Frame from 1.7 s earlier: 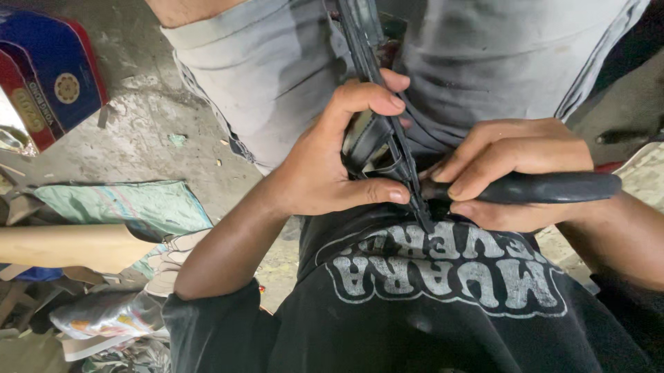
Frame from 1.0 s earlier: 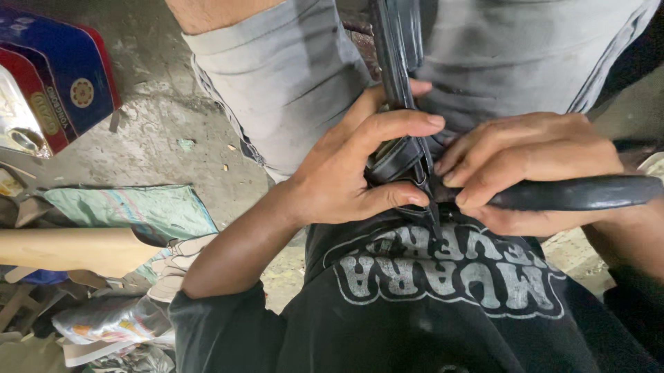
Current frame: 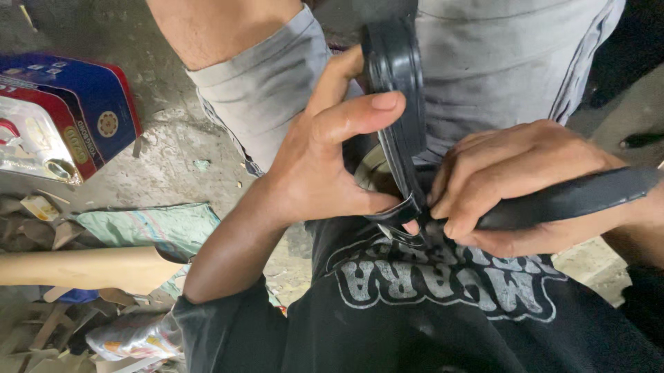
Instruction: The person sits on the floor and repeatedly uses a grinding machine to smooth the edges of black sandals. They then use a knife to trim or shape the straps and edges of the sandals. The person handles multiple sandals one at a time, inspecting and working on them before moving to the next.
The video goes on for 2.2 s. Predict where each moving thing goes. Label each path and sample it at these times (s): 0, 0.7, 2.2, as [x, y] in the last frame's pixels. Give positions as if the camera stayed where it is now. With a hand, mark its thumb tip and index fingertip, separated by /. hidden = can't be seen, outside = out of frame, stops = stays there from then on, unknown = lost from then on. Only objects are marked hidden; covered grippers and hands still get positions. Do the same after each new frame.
black strapped sandal: [396, 135] [407, 135] outside
black-handled cobbler's pincers: [539, 205] [548, 191] [476, 175]
left hand: [406, 200]/[391, 100] [404, 190]/[393, 97] [240, 57]/outside
right hand: [474, 243]/[462, 228] [474, 208]/[475, 194] [650, 36]/outside

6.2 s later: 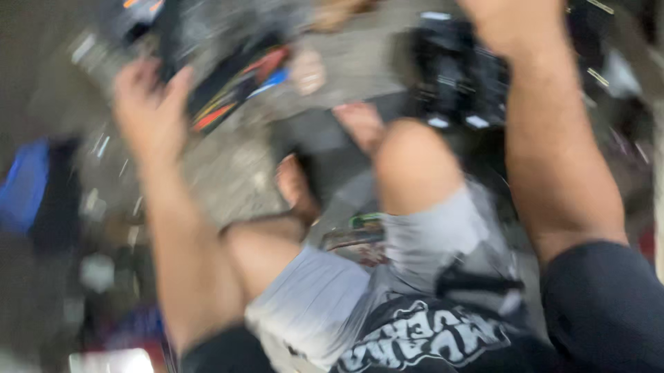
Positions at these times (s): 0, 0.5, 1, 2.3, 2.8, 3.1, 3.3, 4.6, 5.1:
black rubber heeled sole: [171, 36] [314, 189] [409, 180] [409, 180] [409, 180] [409, 180] [409, 180] [491, 288] [419, 327]
tan sandal upper with black straps: hidden hidden [652, 155] hidden hidden hidden [222, 25] [372, 306] [347, 342]
left hand: [189, 73]/[160, 58] [285, 193]/[289, 194] [421, 220]/[444, 158] [322, 102]/[272, 64] [316, 104]/[276, 67] [316, 104]/[273, 64] [211, 64]/[159, 60] [351, 291]/[327, 255] [323, 355]/[328, 297]

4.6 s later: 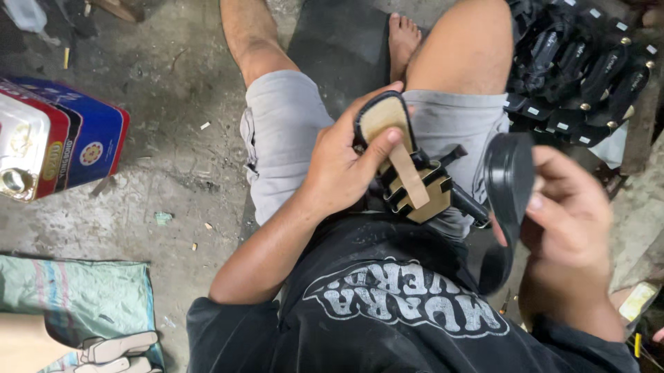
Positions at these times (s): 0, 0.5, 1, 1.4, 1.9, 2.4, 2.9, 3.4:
black rubber heeled sole: [505, 207] [419, 212] [408, 188] [407, 192] [395, 195] [427, 148] [424, 166] [422, 137]
tan sandal upper with black straps: [405, 161] [387, 161] [379, 147] [387, 149] [377, 152] [445, 109] [406, 130] [404, 121]
left hand: [398, 133]/[395, 86] [358, 158]/[391, 112] [362, 165]/[397, 114] [407, 185]/[401, 114] [396, 179]/[399, 131] [343, 161]/[321, 118] [410, 195]/[378, 129] [416, 178]/[371, 101]
right hand: [534, 199]/[511, 169] [445, 196]/[443, 164] [435, 181]/[441, 150] [428, 183]/[431, 150] [412, 189]/[414, 156] [496, 155]/[506, 145] [459, 118]/[486, 113] [459, 104]/[468, 90]

